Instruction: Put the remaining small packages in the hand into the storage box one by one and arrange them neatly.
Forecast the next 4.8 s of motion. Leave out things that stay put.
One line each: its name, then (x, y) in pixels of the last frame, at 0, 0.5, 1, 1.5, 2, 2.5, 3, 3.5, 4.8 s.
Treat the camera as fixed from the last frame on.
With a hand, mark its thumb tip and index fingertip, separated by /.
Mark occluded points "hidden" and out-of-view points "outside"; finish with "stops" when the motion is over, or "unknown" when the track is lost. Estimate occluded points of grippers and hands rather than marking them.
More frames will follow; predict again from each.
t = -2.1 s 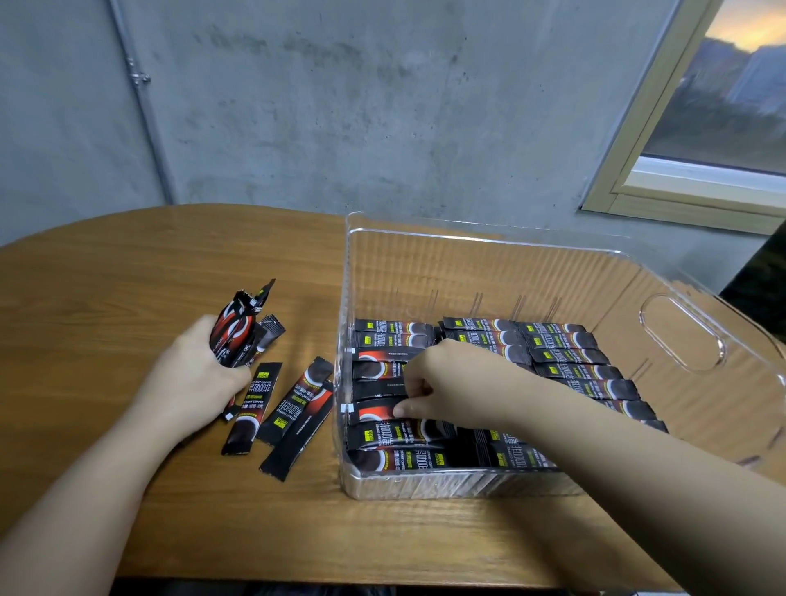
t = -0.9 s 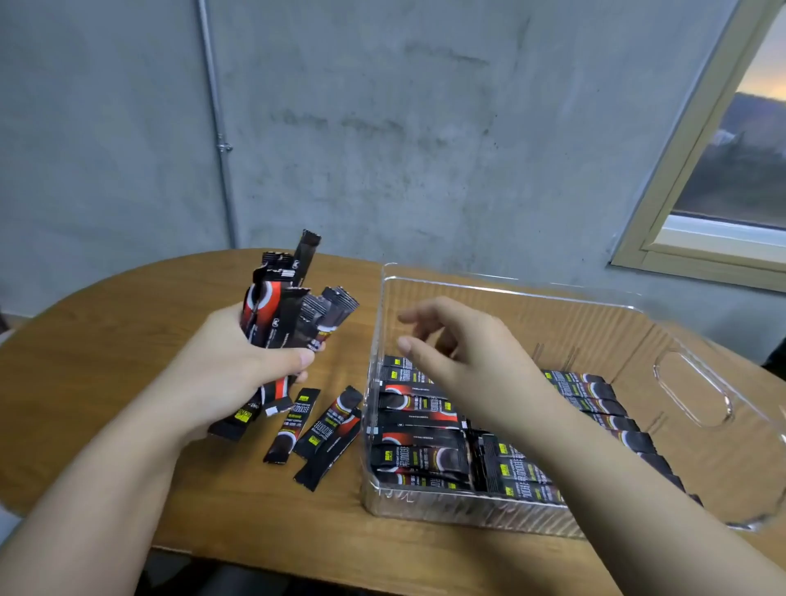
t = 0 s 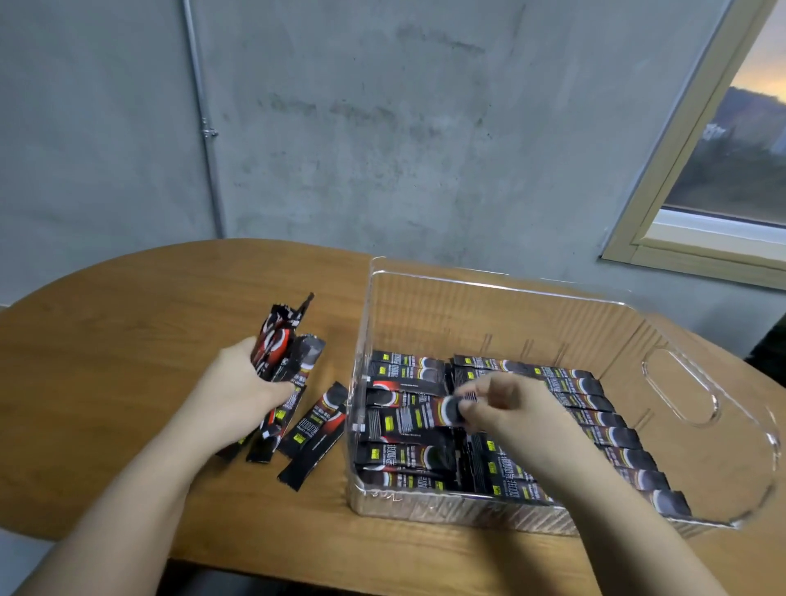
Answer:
bunch of black coffee stick packets: (273, 366) (280, 383) (278, 384) (279, 360) (287, 330) (285, 326) (267, 332) (276, 336) (265, 333)
black coffee stick with yellow label: (421, 415) (406, 474) stops
black coffee stick with yellow label: hidden hidden hidden (327, 361) (334, 350) (369, 322) (423, 327) (410, 351) (405, 356)
black and red coffee stick: hidden hidden hidden hidden hidden (355, 301) (315, 321) (324, 329) (413, 355)
left hand: (291, 388)/(277, 380) (292, 406)/(284, 395) (292, 408)/(285, 393) (316, 380)/(318, 350) (328, 360)/(329, 315) (326, 347)/(315, 337) (295, 352)/(291, 348) (303, 359)/(296, 352) (300, 357)/(292, 341)
right hand: (456, 402)/(451, 404) (435, 446)/(445, 465) (413, 464)/(433, 481) (367, 335)/(372, 332) (331, 305)/(336, 319) (392, 272)/(386, 284) (460, 311)/(454, 323) (435, 344)/(439, 353) (451, 345)/(456, 352)

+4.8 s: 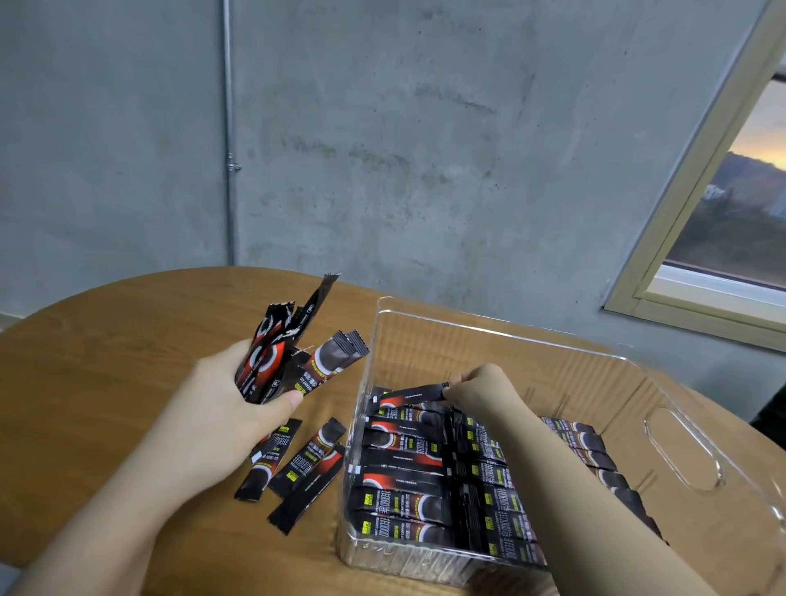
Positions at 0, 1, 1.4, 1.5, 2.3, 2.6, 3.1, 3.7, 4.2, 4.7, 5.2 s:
bunch of black coffee stick packets: (270, 366) (286, 365) (273, 363) (275, 364) (272, 355) (266, 362) (282, 374) (291, 378) stops
black and red coffee stick: (413, 396) (400, 415) stops
black coffee stick with yellow label: hidden (357, 370) (416, 376) (412, 397) (403, 424) (403, 424) (403, 424) (403, 424) (404, 427) (433, 415) (413, 450)
black coffee stick with yellow label: (319, 365) (338, 364) (324, 363) (328, 364) (343, 373) (405, 353) (406, 442) stops
left hand: (302, 392)/(296, 376) (321, 391)/(307, 387) (308, 386)/(296, 381) (311, 390)/(298, 382) (318, 377)/(308, 366) (298, 381)/(302, 363) (315, 395)/(300, 396) (330, 401)/(309, 388) stops
right hand: (452, 388)/(457, 396) (381, 346)/(375, 351) (449, 392)/(448, 397) (450, 407)/(448, 413) (381, 340)/(364, 335) (436, 363)/(437, 368) (432, 429)/(433, 438) (410, 435)/(405, 423) (397, 427)/(410, 428) (429, 398)/(425, 398) (412, 434)/(405, 433)

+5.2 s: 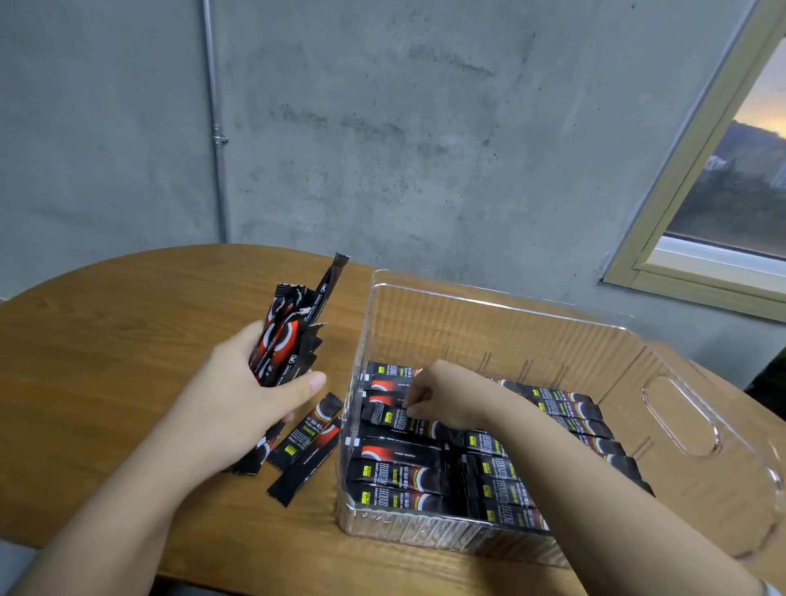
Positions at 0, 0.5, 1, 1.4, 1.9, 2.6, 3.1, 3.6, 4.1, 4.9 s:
bunch of black coffee stick packets: (285, 351) (283, 354) (284, 352) (295, 352) (301, 365) (288, 368) (294, 368) (303, 373) (279, 373) (290, 376)
black coffee stick with yellow label: (411, 423) (403, 431) stops
black and red coffee stick: hidden (325, 293) (326, 290) (342, 290) (380, 317) (402, 442) (394, 449) (392, 456) stops
black and red coffee stick: hidden hidden hidden hidden hidden hidden hidden hidden (387, 323) (396, 472)
left hand: (324, 371)/(304, 362) (325, 374)/(303, 367) (323, 372)/(303, 367) (335, 375)/(312, 362) (333, 385)/(316, 385) (323, 383)/(299, 384) (330, 387)/(306, 388) (344, 392)/(325, 383) (317, 393)/(314, 384) (327, 393)/(312, 395)
right hand: (410, 407)/(404, 406) (400, 413)/(398, 411) (397, 440)/(396, 429) (385, 391)/(388, 386) (386, 297)/(394, 305) (423, 433)/(432, 433) (404, 444)/(404, 440) (386, 371)/(385, 360) (422, 299)/(420, 315) (420, 459)/(445, 460)

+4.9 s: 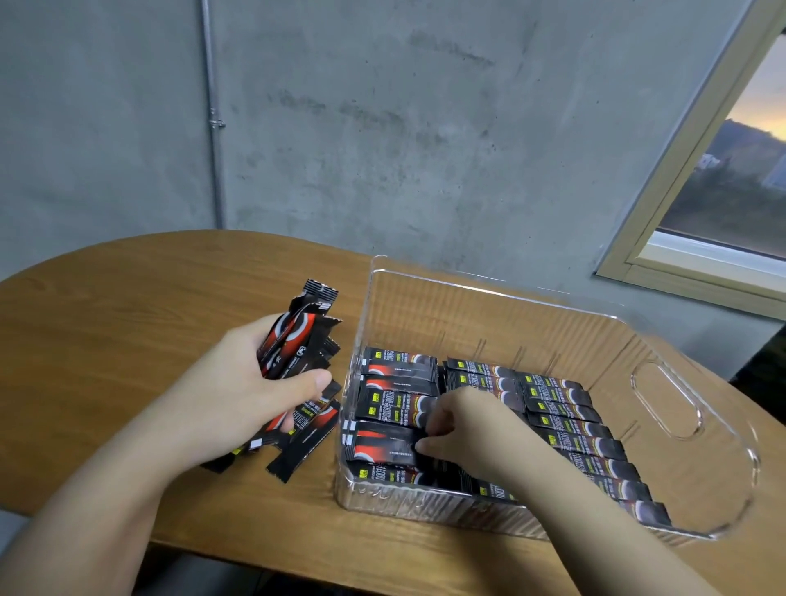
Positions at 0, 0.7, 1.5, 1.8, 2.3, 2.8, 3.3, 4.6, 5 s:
bunch of black coffee stick packets: (292, 354) (289, 354) (287, 347) (289, 346) (289, 347) (307, 345) (294, 314) (284, 279) (282, 311)
black and red coffee stick: hidden hidden (388, 327) (413, 433) (394, 478) stops
black coffee stick with yellow label: hidden hidden hidden hidden hidden (323, 355) (359, 312) (448, 300) (455, 340)
black coffee stick with yellow label: hidden hidden hidden hidden hidden hidden hidden (345, 280) (328, 308)
left hand: (328, 371)/(314, 372) (327, 370)/(313, 365) (325, 360)/(321, 349) (322, 361)/(329, 339) (323, 359)/(328, 339) (355, 377)/(333, 314) (350, 332)/(332, 302) (313, 284)/(311, 269) (304, 315)/(306, 303)
right hand: (416, 439)/(440, 440) (387, 455)/(390, 431) (432, 317)/(428, 301) (455, 423)/(455, 423) (429, 465)/(445, 470) (341, 327)/(347, 319) (388, 281)/(398, 285) (465, 291)/(462, 295) (449, 321)/(452, 328)

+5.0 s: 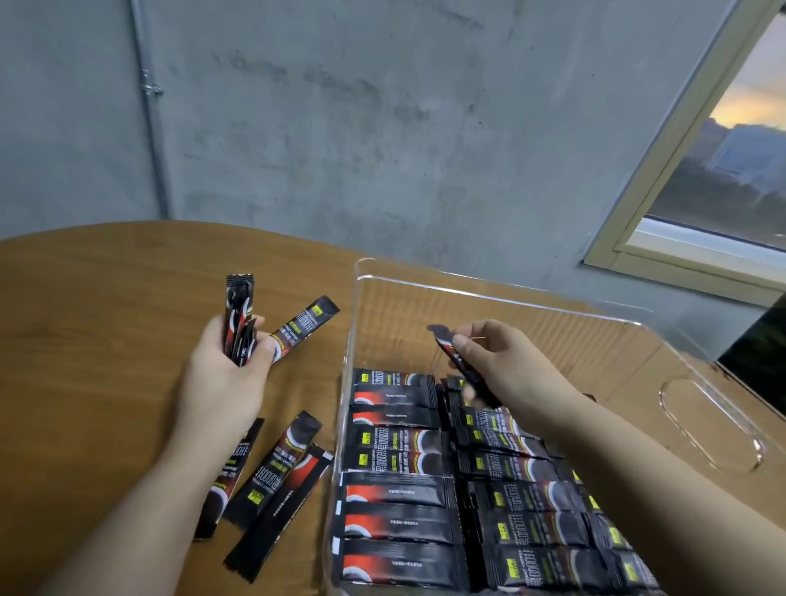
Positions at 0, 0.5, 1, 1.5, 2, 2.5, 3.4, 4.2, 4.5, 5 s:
bunch of black coffee stick packets: (239, 334) (248, 336) (246, 337) (251, 335) (215, 325) (252, 307) (253, 330) (274, 338) (281, 339) (302, 317)
black coffee stick with yellow label: (464, 366) (440, 358) (428, 382) (400, 369) (392, 379) stops
black coffee stick with yellow label: (300, 327) (303, 326) (302, 327) (308, 328) (294, 308) (381, 318) (389, 396) (389, 396) (397, 400) (397, 400)
left hand: (269, 336)/(270, 323) (277, 339)/(278, 326) (277, 336)/(276, 325) (280, 338)/(283, 326) (261, 327)/(253, 305) (314, 331)/(311, 302) (310, 343)/(305, 322) (323, 338)/(329, 331) (340, 344)/(317, 342) (344, 345)/(328, 296)
right hand: (452, 336)/(453, 343) (412, 361)/(423, 374) (431, 373)/(439, 376) (410, 357)/(409, 375) (425, 356)/(402, 352) (371, 308)/(378, 306) (390, 367)/(382, 360) (379, 389)/(388, 370) (376, 373)/(385, 353) (338, 370)/(356, 330)

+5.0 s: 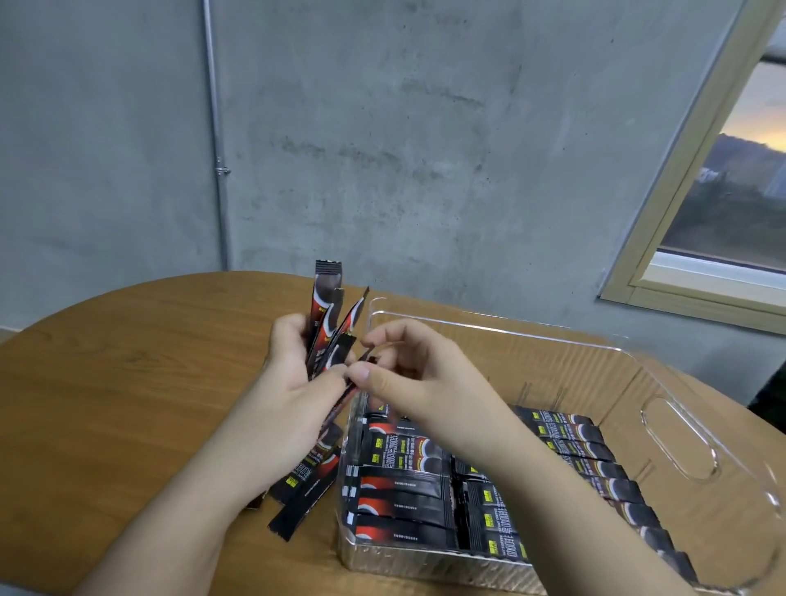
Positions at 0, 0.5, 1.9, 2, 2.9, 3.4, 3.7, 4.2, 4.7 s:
bunch of black coffee stick packets: (324, 337) (335, 324) (323, 343) (323, 343) (313, 343) (314, 346) (327, 343) (341, 346) (317, 340)
black and red coffee stick with yellow label: (349, 387) (395, 355) (403, 426) stops
black coffee stick with yellow label: hidden (352, 340) (340, 363) (340, 363) (462, 382) (403, 440) (403, 441) (408, 446) (408, 446)
black and red coffee stick: hidden hidden hidden hidden hidden hidden hidden (357, 403) (406, 368)
left hand: (352, 356)/(341, 323) (366, 349)/(364, 337) (343, 369)/(356, 347) (344, 370)/(356, 351) (342, 356)/(337, 351) (339, 350)/(318, 338) (340, 342)/(332, 346) (363, 363)/(347, 328) (337, 350)/(337, 336)
right hand: (345, 370)/(358, 345) (415, 330)/(417, 311) (412, 423)/(423, 414) (409, 418)/(420, 410) (451, 347)/(464, 353) (396, 409)/(394, 400) (418, 439)/(408, 425) (365, 390)/(358, 382) (440, 373)/(442, 370)

